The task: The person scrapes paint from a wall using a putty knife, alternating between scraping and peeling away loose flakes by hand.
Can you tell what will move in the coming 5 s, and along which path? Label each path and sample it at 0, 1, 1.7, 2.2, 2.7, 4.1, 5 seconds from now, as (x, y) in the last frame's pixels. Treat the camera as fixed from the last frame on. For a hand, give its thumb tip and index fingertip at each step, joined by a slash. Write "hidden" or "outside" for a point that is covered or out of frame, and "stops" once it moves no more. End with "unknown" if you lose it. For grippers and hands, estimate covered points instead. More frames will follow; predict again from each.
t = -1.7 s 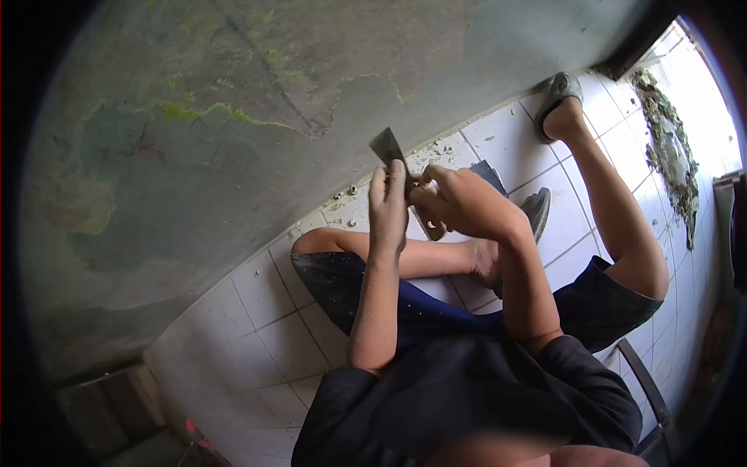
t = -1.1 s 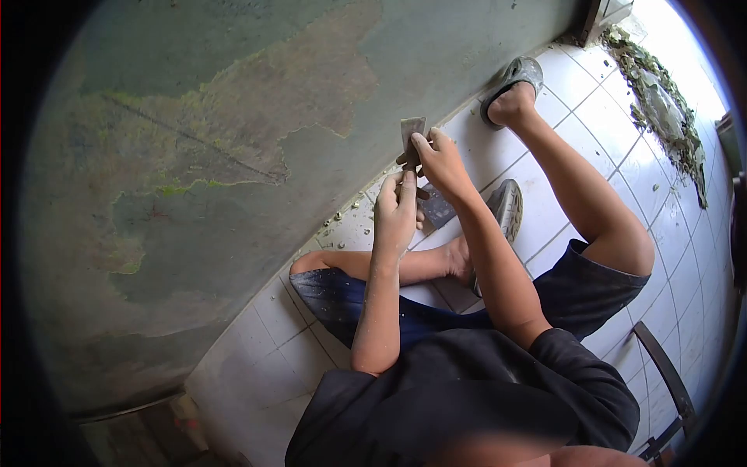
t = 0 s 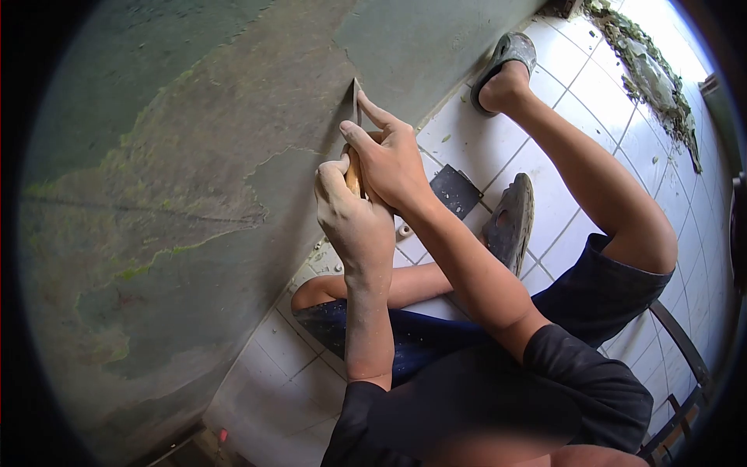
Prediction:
putty knife with wooden handle: (354, 140) (380, 123) (388, 112) (393, 107) (385, 114) (414, 74) (369, 116)
left hand: (372, 169)/(350, 167) (393, 147)/(378, 141) (397, 133)/(384, 126) (408, 129)/(392, 123) (404, 138)/(390, 131) (432, 99)/(410, 93) (407, 145)/(377, 150)
right hand: (347, 130)/(365, 100) (370, 112)/(377, 92) (376, 95)/(387, 70) (386, 89)/(399, 68) (376, 101)/(385, 77) (404, 58)/(418, 31) (363, 117)/(371, 82)

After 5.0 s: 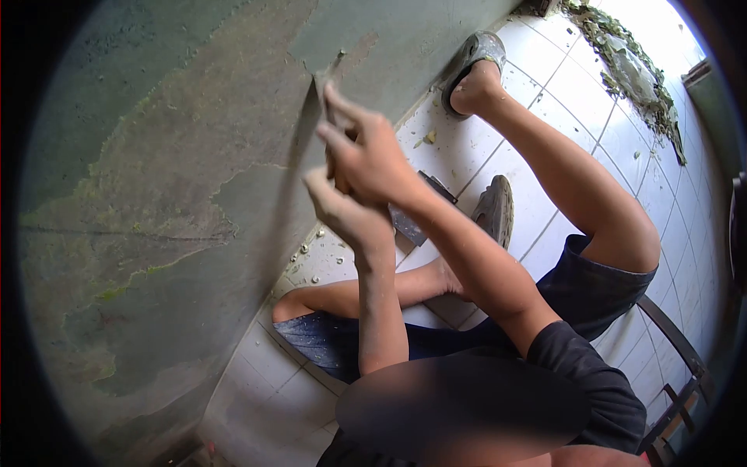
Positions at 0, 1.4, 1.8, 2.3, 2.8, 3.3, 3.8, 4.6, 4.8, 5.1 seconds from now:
putty knife with wooden handle: (329, 128) (332, 92) (303, 133) (312, 98) (314, 135) (335, 98) (326, 95) (331, 56) (316, 77) (323, 43)
left hand: (368, 156)/(339, 163) (366, 125)/(335, 124) (341, 161)/(312, 168) (349, 135)/(320, 133) (352, 165)/(327, 165) (369, 134)/(340, 128) (368, 129)/(342, 126) (363, 103)/(339, 97) (355, 111)/(332, 109) (370, 86)/(346, 80)
right hand: (323, 130)/(332, 92) (321, 85)/(336, 46) (292, 127)/(305, 79) (304, 93)/(317, 53) (300, 134)/(305, 90) (319, 102)/(330, 62) (316, 90)/(328, 49) (321, 48)/(335, 16) (308, 70)/(320, 24) (319, 43)/(332, 3)

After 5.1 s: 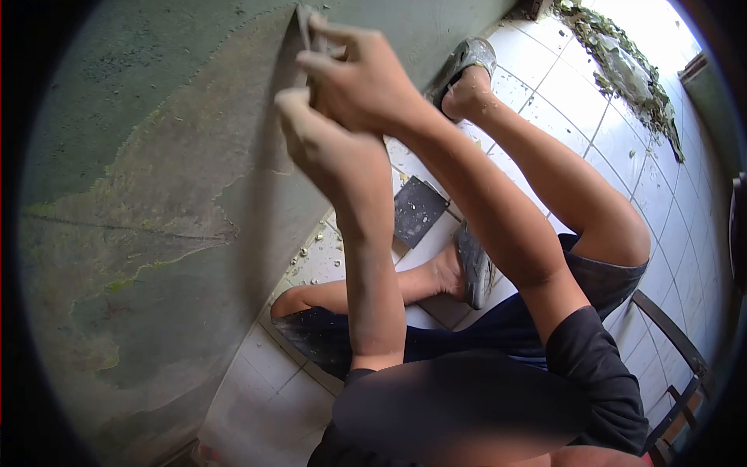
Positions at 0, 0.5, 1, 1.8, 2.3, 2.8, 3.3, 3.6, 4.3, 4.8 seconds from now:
putty knife with wooden handle: (308, 61) (315, 96) (328, 122) (345, 92) (342, 84) (337, 75) (325, 76) (332, 56) (322, 52) (332, 32)
left hand: (349, 97)/(327, 93) (354, 130)/(327, 127) (365, 149)/(341, 146) (376, 126)/(355, 120) (372, 118)/(350, 114) (366, 111)/(349, 105) (361, 114)/(339, 107) (364, 88)/(345, 83) (363, 88)/(340, 84) (362, 77)/(340, 68)
right hand: (304, 61)/(317, 22) (305, 97)/(308, 65) (324, 123)/(323, 95) (337, 92)/(344, 61) (333, 89)/(338, 63) (331, 78)/(337, 54) (317, 75)/(327, 39) (324, 56)/(332, 27) (316, 52)/(322, 27) (317, 37)/(325, 15)

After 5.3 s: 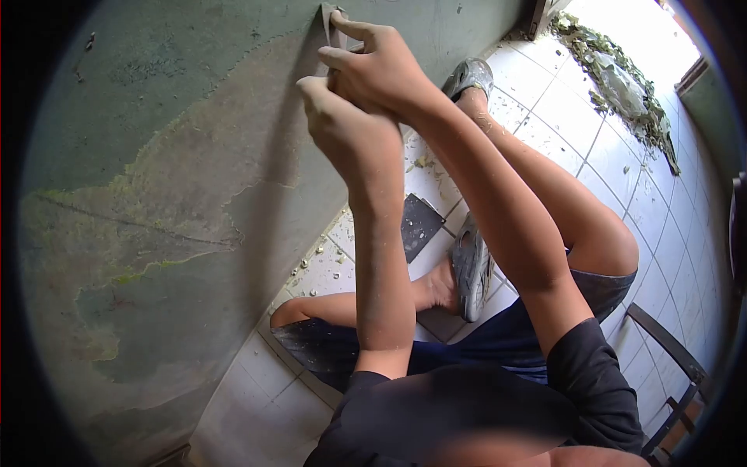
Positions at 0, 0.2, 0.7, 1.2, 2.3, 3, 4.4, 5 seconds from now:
putty knife with wooden handle: (331, 53) (316, 83) (335, 47) (331, 41) (303, 93) (299, 97) (281, 90) (277, 64)
left hand: (363, 90)/(339, 89) (347, 112)/(326, 113) (363, 87)/(340, 80) (367, 76)/(344, 77) (344, 113)/(311, 127) (343, 114)/(309, 129) (328, 109)/(301, 128) (320, 88)/(287, 107)
right hand: (321, 54)/(331, 35) (307, 83)/(309, 47) (328, 52)/(330, 37) (324, 48)/(335, 30) (287, 93)/(288, 45) (287, 101)/(285, 57) (275, 100)/(269, 58) (274, 76)/(272, 50)

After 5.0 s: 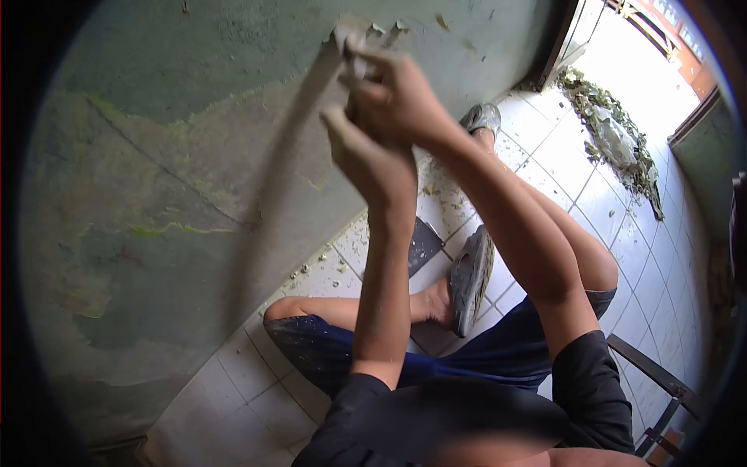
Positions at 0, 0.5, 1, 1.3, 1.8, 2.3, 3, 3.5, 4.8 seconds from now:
putty knife with wooden handle: (354, 72) (384, 49) (382, 77) (384, 69) (403, 34) (380, 62) (377, 42) (363, 72) (407, 52)
left hand: (387, 101)/(356, 109) (405, 85)/(387, 81) (409, 105)/(392, 101) (420, 90)/(393, 90) (432, 65)/(406, 65) (417, 83)/(387, 87) (412, 71)/(382, 75) (405, 94)/(377, 103) (298, 71)/(289, 39)
right hand: (347, 82)/(345, 60) (375, 51)/(375, 39) (374, 73)/(381, 48) (377, 65)/(380, 43) (393, 37)/(393, 24) (369, 59)/(371, 32) (367, 52)/(366, 22) (358, 78)/(353, 50) (405, 50)/(389, 66)

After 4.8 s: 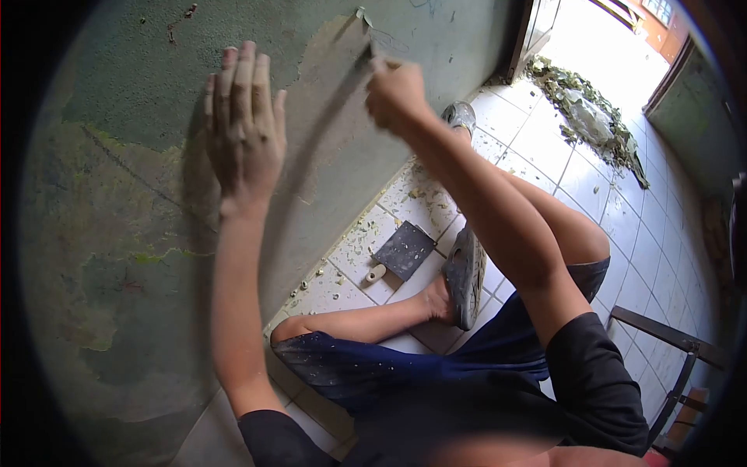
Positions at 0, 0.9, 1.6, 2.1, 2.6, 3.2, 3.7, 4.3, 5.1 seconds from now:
putty knife with wooden handle: (377, 63) (382, 51) (381, 38) (383, 27) (406, 20) (396, 37) (410, 24) (445, 8) (428, 14)
left hand: (279, 91)/(269, 62) (271, 87)/(251, 52) unknown
right hand: (375, 61)/(362, 78) (377, 44)/(370, 68) (374, 35)/(370, 44) (372, 35)/(370, 48) (399, 20)/(393, 38) (392, 36)/(389, 52) (409, 24)/(403, 27) (436, 5)/(433, 16) (427, 18)/(420, 5)

